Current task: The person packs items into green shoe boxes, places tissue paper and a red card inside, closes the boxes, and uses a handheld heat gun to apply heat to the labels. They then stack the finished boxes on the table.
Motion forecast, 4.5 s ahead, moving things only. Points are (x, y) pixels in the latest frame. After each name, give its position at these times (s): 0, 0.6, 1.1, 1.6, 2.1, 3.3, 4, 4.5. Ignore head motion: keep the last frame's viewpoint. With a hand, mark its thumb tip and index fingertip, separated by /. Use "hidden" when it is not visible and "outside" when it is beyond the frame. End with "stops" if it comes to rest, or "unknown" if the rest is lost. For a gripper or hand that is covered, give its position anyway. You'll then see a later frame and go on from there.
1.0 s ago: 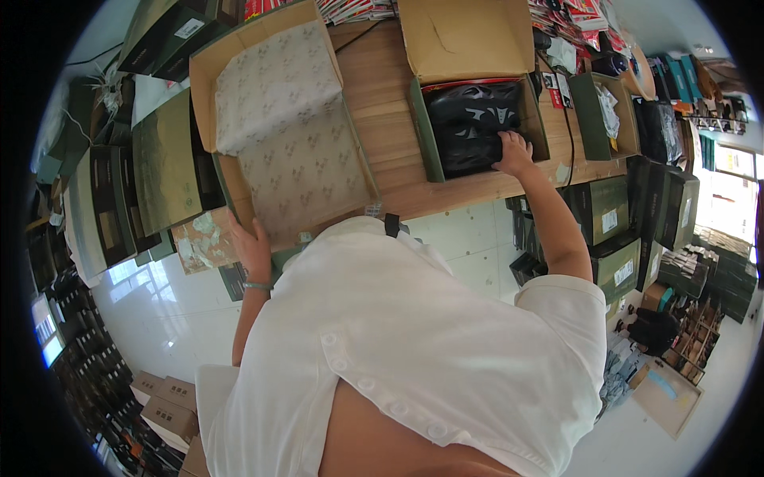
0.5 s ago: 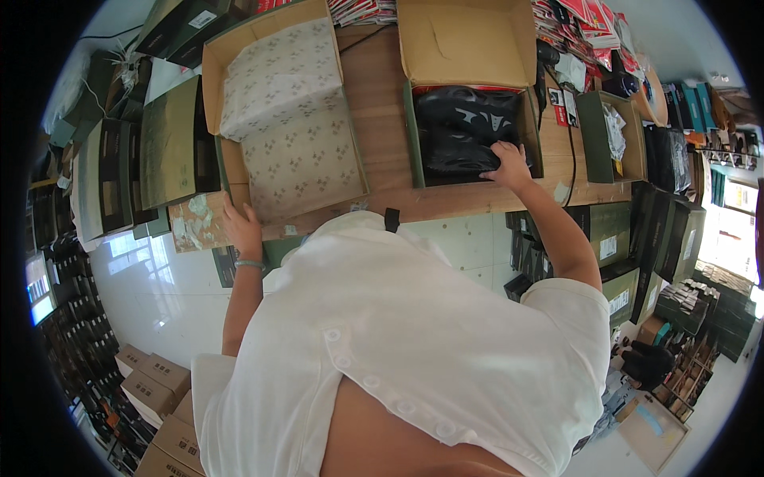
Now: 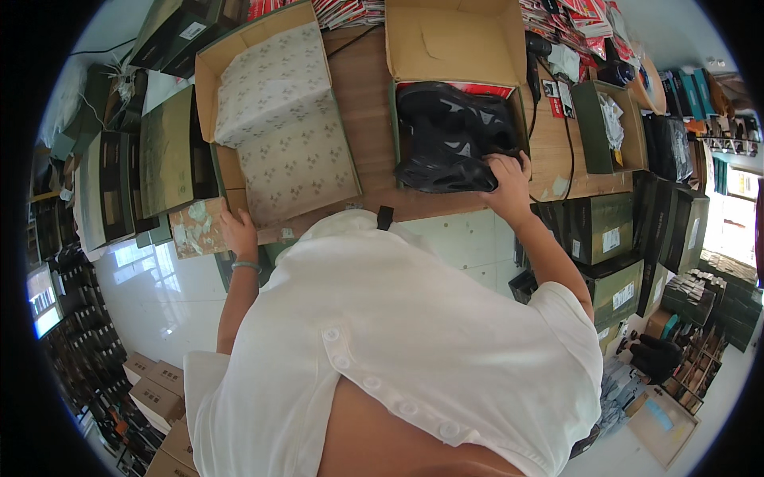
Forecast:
black sneaker with grey markings: (456, 165) (333, 133) (260, 183) (278, 198) stops
black sneaker with grey markings: (475, 113) (475, 113) (475, 113) (475, 113) (475, 113) (396, 91) (283, 113) (278, 138)
left hand: (240, 209)/(223, 197) (243, 209)/(225, 200) (232, 216)/(221, 204) (247, 208)/(239, 197) (246, 213)/(242, 200) (245, 214)/(244, 199) (251, 212)/(249, 199) (253, 213)/(252, 204)
right hand: (480, 190)/(487, 160) (396, 164)/(392, 116) (297, 195)/(286, 167) (298, 214)/(306, 187) (385, 145)/(404, 113) (407, 92)/(396, 92) (294, 106)/(291, 106) (284, 143)/(280, 113)

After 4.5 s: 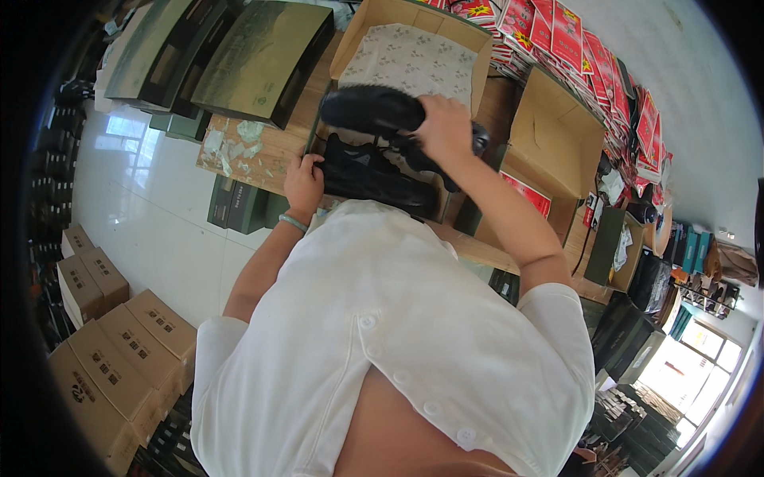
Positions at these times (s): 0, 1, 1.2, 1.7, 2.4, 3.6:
black sneaker with grey markings: (400, 122) (381, 136) (382, 136) (385, 139) (379, 135) (379, 135)
red printed card: (525, 194) (525, 194) (525, 194) (525, 194) (525, 194) (486, 159)
left hand: (316, 169)/(320, 160) (313, 164)/(318, 160) (313, 164)/(318, 160) (312, 163)/(316, 159) (306, 161)/(311, 156) (485, 195)/(490, 162)
right hand: (406, 130)/(420, 103) (379, 140)/(390, 115) (373, 149)/(388, 110) (400, 170)/(389, 122) (502, 189)/(510, 171) (508, 164)/(491, 149)

